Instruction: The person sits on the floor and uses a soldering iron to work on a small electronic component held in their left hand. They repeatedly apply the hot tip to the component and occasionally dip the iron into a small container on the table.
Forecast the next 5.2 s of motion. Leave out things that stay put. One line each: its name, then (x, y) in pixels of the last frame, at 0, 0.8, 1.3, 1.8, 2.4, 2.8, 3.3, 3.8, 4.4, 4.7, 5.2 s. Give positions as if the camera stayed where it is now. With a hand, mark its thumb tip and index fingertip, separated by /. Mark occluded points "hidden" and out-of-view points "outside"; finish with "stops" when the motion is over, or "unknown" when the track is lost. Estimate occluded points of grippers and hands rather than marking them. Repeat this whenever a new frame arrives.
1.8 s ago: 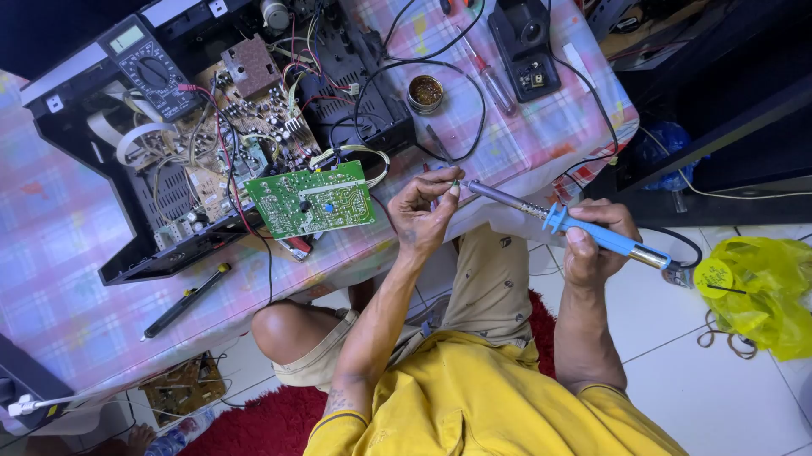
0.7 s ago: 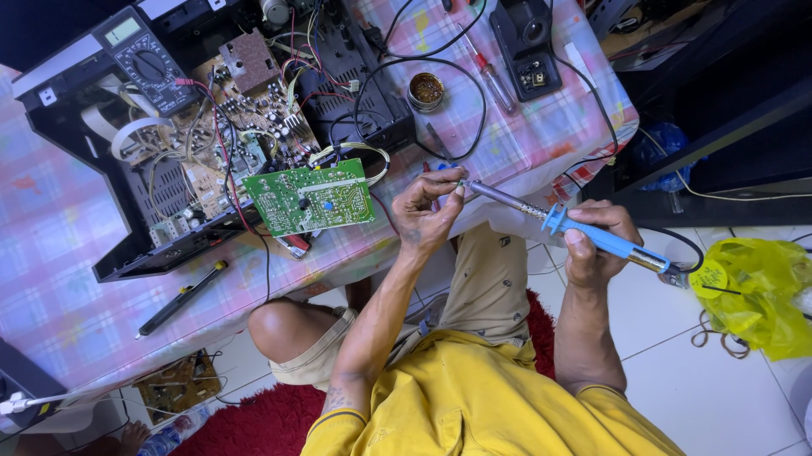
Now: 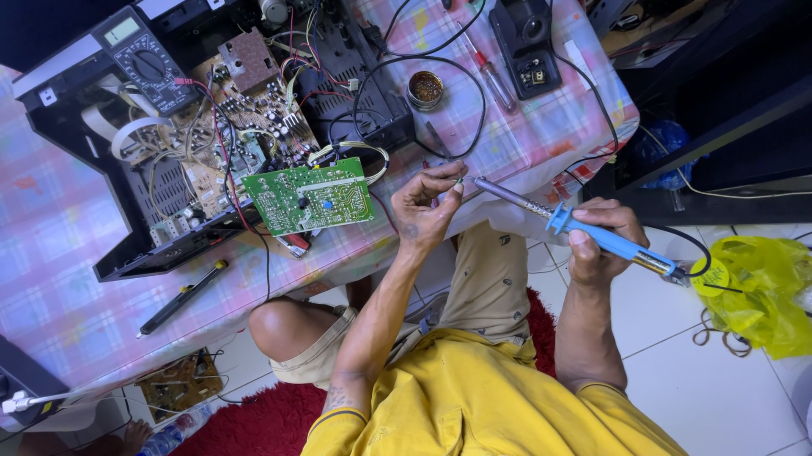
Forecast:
blue-handled soldering iron: (570, 223) (504, 155) (506, 150) (513, 133) (453, 66) (441, 68) (485, 58) (510, 110) (461, 44) (449, 44) (455, 42)
small green electronic component: (459, 181) (446, 186) (434, 179) (432, 180) (438, 194) (435, 195) (432, 192) (439, 184) (438, 200) stops
blue solder wire spool: (455, 177) (472, 190) (474, 181) (489, 158) (482, 131) (478, 113) (472, 91) (480, 144) hidden hidden hidden
left hand: (461, 185)/(457, 184) (443, 190)/(440, 190) (431, 183)/(430, 183) (432, 184)/(430, 185) (435, 197)/(433, 200) (432, 198)/(432, 199) (430, 195)/(428, 196) (438, 187)/(434, 186) (435, 203)/(433, 203) stops
right hand: (573, 229)/(580, 220) (496, 184)/(493, 163) (478, 180)/(502, 154) (481, 161)/(499, 142) (460, 84)/(439, 76) (455, 91)/(430, 77) (463, 99)/(474, 68) (474, 150)/(514, 111) (457, 79)/(452, 55) (465, 66)/(439, 56) (454, 77)/(444, 51)

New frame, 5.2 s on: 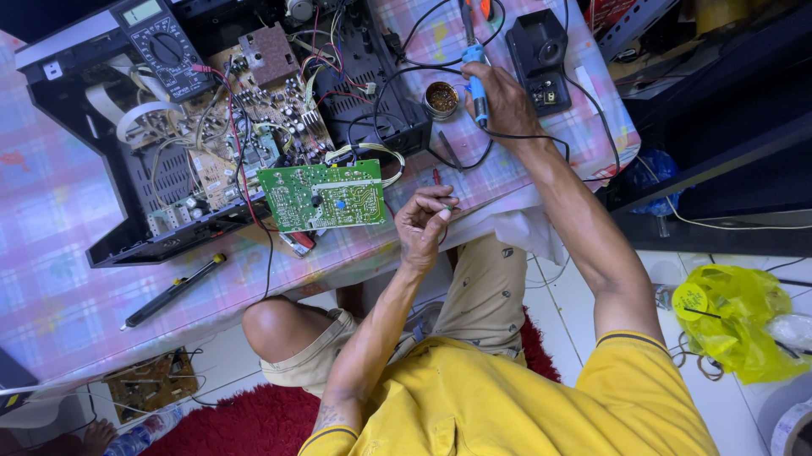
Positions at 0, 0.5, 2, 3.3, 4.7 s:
blue-handled soldering iron: (475, 61) (517, 63) (548, 141) (571, 248) (567, 250)
small green electronic component: (449, 208) (450, 204) (461, 199) (469, 195) (470, 198)
blue solder wire spool: hidden (502, 95) (475, 176) stops
left hand: (446, 211)/(443, 211) (447, 207)/(446, 207) (464, 203)/(457, 203) (471, 199)/(464, 198) (474, 203)/(464, 205)
right hand: (470, 94)/(464, 69) (489, 102)/(510, 69) (554, 161)/(554, 144) (583, 256)/(578, 239) (577, 260)/(571, 242)

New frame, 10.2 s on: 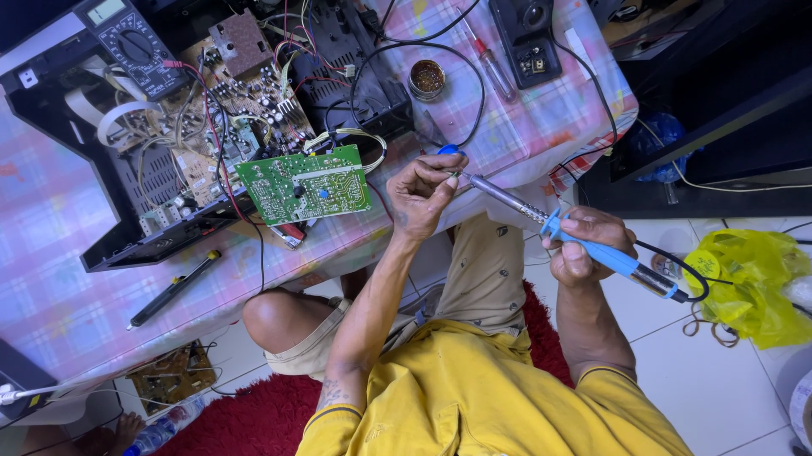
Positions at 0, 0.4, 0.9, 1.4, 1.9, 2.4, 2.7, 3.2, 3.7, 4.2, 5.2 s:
blue-handled soldering iron: (562, 229) (559, 227) (559, 227) (561, 228) (580, 225) (566, 210) (563, 208) (573, 205) (580, 213) (568, 210) (551, 205)
small green electronic component: (455, 175) (456, 174) (460, 175) (459, 176) (455, 155) (452, 152) (453, 157) (446, 162) (449, 176) (445, 175) (441, 172)
left hand: (457, 178)/(448, 178) (460, 179)/(451, 179) (462, 180)/(454, 179) (462, 179)/(455, 179) (454, 160)/(452, 159) (449, 157)/(448, 156) (454, 163)/(451, 159) (443, 165)/(440, 165) (450, 182)/(442, 180) (443, 181)/(432, 178) (441, 178)/(432, 174)
right hand: (568, 245)/(563, 225) (565, 243)/(558, 221) (564, 244)/(559, 221) (568, 242)/(563, 221) (592, 241)/(587, 220) (575, 216)/(570, 200) (572, 214)/(568, 199) (587, 208)/(578, 194) (595, 219)/(591, 206) (581, 215)/(583, 204) (563, 209)/(557, 194)

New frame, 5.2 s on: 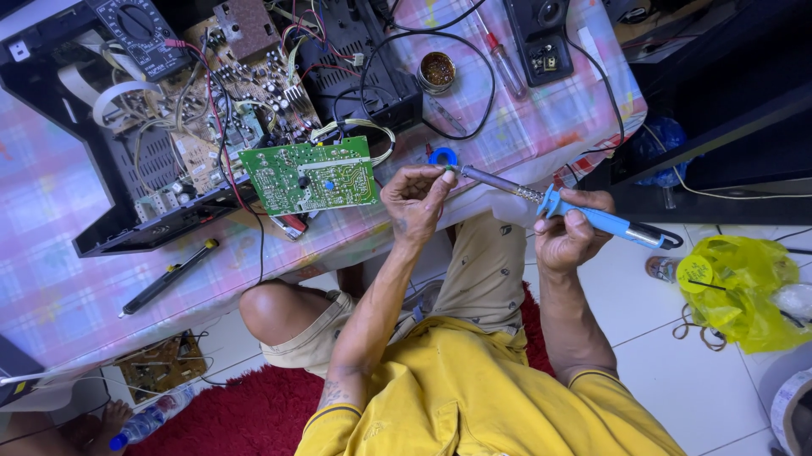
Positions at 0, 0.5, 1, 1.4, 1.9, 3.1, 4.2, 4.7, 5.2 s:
blue-handled soldering iron: (560, 206) (566, 207) (561, 208) (568, 212) (564, 213) (565, 217) (495, 159) (485, 153) (489, 144)
right hand: (572, 210)/(566, 195) (580, 212)/(574, 198) (574, 215)/(568, 199) (580, 218)/(573, 203) (577, 221)/(572, 205) (576, 227)/(571, 213) (486, 183)/(495, 163) (470, 175)/(487, 152) (463, 172)/(489, 141)

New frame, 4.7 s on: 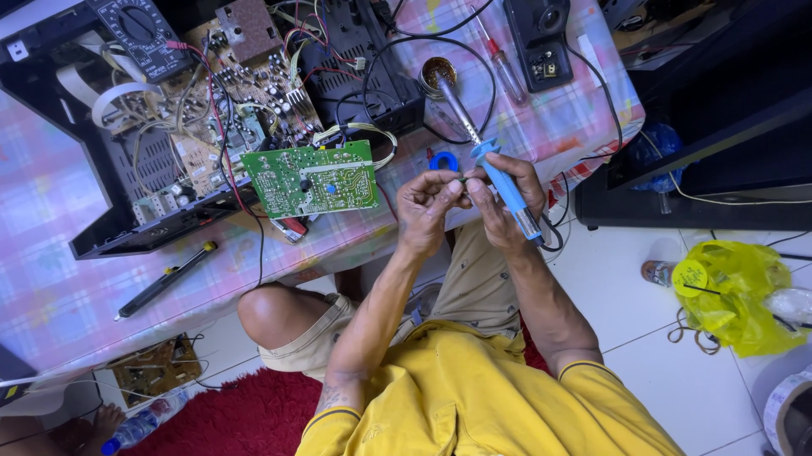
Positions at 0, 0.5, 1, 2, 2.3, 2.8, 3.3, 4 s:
blue-handled soldering iron: (488, 157) (493, 149) (552, 189) (551, 207) (549, 206) (547, 207) (546, 208) (533, 217)
small green electronic component: (462, 181) (458, 181) (445, 164) (450, 161) stops
left hand: (458, 184)/(457, 176) (458, 182)/(459, 176) (442, 166)/(446, 165) (448, 164)/(446, 162) stops
right hand: (473, 180)/(491, 157) (466, 176)/(493, 146) (561, 196)/(567, 176) (560, 214)/(556, 196) (557, 214)/(555, 195) (555, 215)/(554, 197) (551, 216)/(550, 199) (531, 230)/(533, 211)

